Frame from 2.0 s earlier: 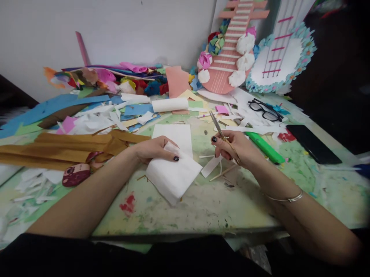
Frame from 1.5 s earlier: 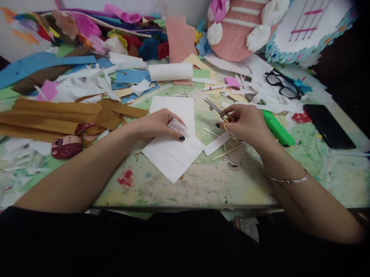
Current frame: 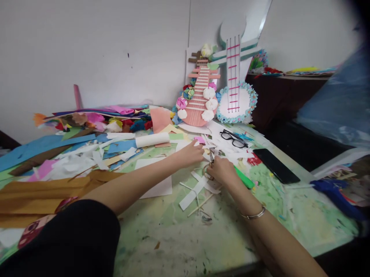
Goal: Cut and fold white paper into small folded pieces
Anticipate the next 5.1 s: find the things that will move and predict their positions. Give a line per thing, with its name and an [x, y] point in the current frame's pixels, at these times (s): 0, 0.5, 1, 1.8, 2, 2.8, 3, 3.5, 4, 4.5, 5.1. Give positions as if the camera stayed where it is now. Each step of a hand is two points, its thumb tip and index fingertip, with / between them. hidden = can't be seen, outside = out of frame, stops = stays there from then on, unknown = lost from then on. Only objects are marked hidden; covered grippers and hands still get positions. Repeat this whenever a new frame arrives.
small white paper square: [184, 145] [187, 153] stops
larger white paper sheet: [157, 182] [157, 182] [156, 183] [160, 183] [156, 191] [154, 181] [158, 181] stops
white paper strip: [191, 195] [186, 202] [203, 182] hidden hidden hidden hidden hidden hidden hidden hidden
left hand: [197, 159]/[201, 162] [152, 164]/[149, 159] [161, 164]/[162, 162] [161, 170]/[158, 165] [157, 170]/[155, 161] [155, 204]/[154, 210] [154, 205]/[152, 211] [152, 201]/[150, 205] [152, 202]/[148, 205] [152, 201]/[147, 202] [155, 206]/[164, 204]
right hand: [211, 166]/[214, 165] [187, 195]/[186, 184] [217, 183]/[216, 186] [182, 194]/[171, 192] [180, 191]/[176, 195] [183, 189]/[181, 194] [185, 192]/[182, 195] [186, 191]/[185, 190] [187, 190]/[184, 189] [189, 190]/[184, 189] [187, 189]/[181, 194]

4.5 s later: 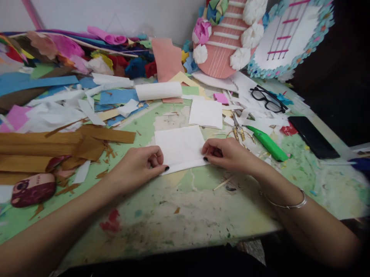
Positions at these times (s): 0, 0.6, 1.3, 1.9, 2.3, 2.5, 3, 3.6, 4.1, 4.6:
larger white paper sheet: [180, 149] [180, 147] [182, 149] [179, 146] [195, 117] [219, 79] [208, 110] [210, 112] stops
left hand: [167, 167]/[161, 167] [172, 172]/[181, 170] [165, 180]/[158, 182] [168, 168]/[171, 168] [185, 91]/[181, 92] [205, 47]/[199, 53] [194, 115]/[197, 115] [193, 120]/[196, 122] stops
right hand: [210, 158]/[204, 157] [208, 157]/[201, 162] [224, 161]/[210, 168] [207, 161]/[197, 161] [222, 105]/[219, 104] [243, 60]/[237, 60] [224, 119]/[218, 123] [226, 124]/[220, 130] stops

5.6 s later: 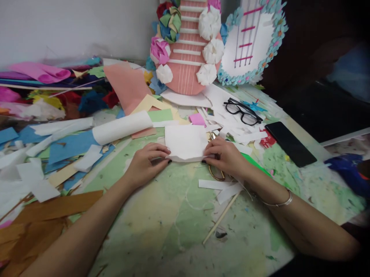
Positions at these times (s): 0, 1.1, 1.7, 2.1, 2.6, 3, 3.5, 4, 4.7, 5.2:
left hand: [169, 159]/[170, 160] [166, 156]/[164, 160] [167, 156]/[172, 154] [173, 160]/[183, 160] [180, 168]/[186, 159] [185, 171]/[191, 158] [183, 170]/[185, 160] [184, 171]/[195, 156] [193, 168]/[209, 155] [190, 171]/[206, 157]
right hand: [204, 158]/[205, 160] [204, 153]/[211, 157] [204, 153]/[211, 152] [205, 152]/[209, 147] [206, 152]/[207, 147] [210, 146]/[208, 147] [209, 149]/[210, 151] [210, 149]/[210, 146] [214, 148]/[208, 142] [213, 150]/[204, 154]

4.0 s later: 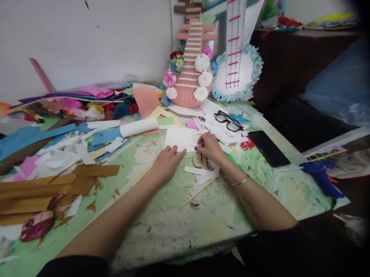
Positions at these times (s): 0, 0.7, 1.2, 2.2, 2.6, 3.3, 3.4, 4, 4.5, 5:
larger white paper sheet: [181, 139] [181, 139] [180, 139] [181, 141] [183, 140] [168, 123] [151, 124] [104, 173] [144, 194] [147, 187]
gold-handled scissors: [199, 158] [199, 158] [199, 158] [199, 158] [199, 158] [205, 147] [209, 148] [203, 123] [198, 168] [179, 242]
left hand: [175, 159]/[186, 150] [182, 157]/[196, 150] [180, 159]/[193, 151] [161, 151]/[162, 149] [170, 150]/[174, 152] [151, 129]/[154, 132] [132, 126]/[137, 128] [129, 194]/[138, 189] [146, 205]/[146, 206] [155, 178]/[153, 181]
right hand: [198, 147]/[198, 144] [201, 146]/[197, 141] [200, 148]/[193, 150] [202, 147]/[194, 149] [205, 156]/[204, 154] [207, 162]/[205, 145] [207, 156]/[206, 142] [201, 129]/[198, 121] [196, 157]/[187, 167] [171, 256]/[169, 238]

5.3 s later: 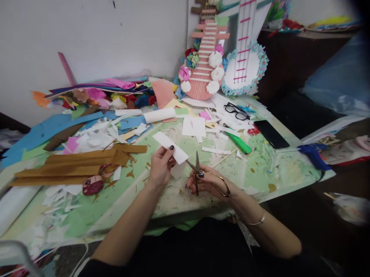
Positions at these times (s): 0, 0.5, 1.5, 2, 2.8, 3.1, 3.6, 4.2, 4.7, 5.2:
larger white paper sheet: [171, 148] [173, 158] [177, 169] [181, 175] [179, 176] [178, 176] [178, 176] [177, 163] [164, 153] [166, 157]
gold-handled scissors: [201, 174] [202, 171] [204, 174] [203, 173] [206, 170] [205, 168] [205, 168] [210, 163] [202, 158] [203, 158]
left hand: [176, 148]/[174, 148] [181, 160]/[176, 158] [182, 166]/[177, 140] [184, 170]/[190, 165] [190, 167]/[191, 167] [191, 168]/[189, 168] [191, 167]/[187, 168] [170, 158]/[174, 147] [152, 145]/[151, 144] [154, 145]/[154, 141]
right hand: [197, 176]/[194, 176] [198, 178]/[197, 172] [198, 187]/[198, 176] [198, 186]/[197, 176] [207, 176]/[202, 176] [205, 176]/[201, 174] [203, 177]/[203, 174] [208, 172]/[206, 168] [203, 166]/[198, 163] [207, 164]/[199, 163]

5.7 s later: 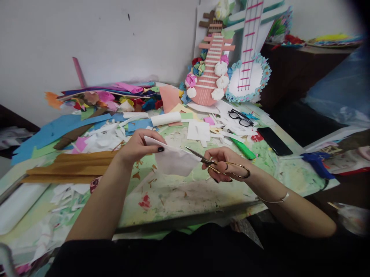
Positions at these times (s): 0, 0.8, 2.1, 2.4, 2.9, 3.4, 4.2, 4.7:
larger white paper sheet: [174, 158] [174, 162] [174, 168] stops
gold-handled scissors: [210, 162] [209, 168] [208, 173] stops
left hand: [163, 150]/[162, 146] [166, 161]/[165, 158] [164, 163]/[165, 158] [164, 162]/[166, 158] [169, 165]/[172, 161] [169, 162]/[170, 158] [167, 158]/[166, 155] [169, 161]/[170, 158]
right hand: [220, 167]/[206, 169] [223, 177]/[204, 173] [226, 181]/[204, 178] [218, 186]/[204, 178] [217, 189]/[202, 180] [225, 179]/[203, 179] [216, 186]/[206, 177] [221, 183]/[204, 178]

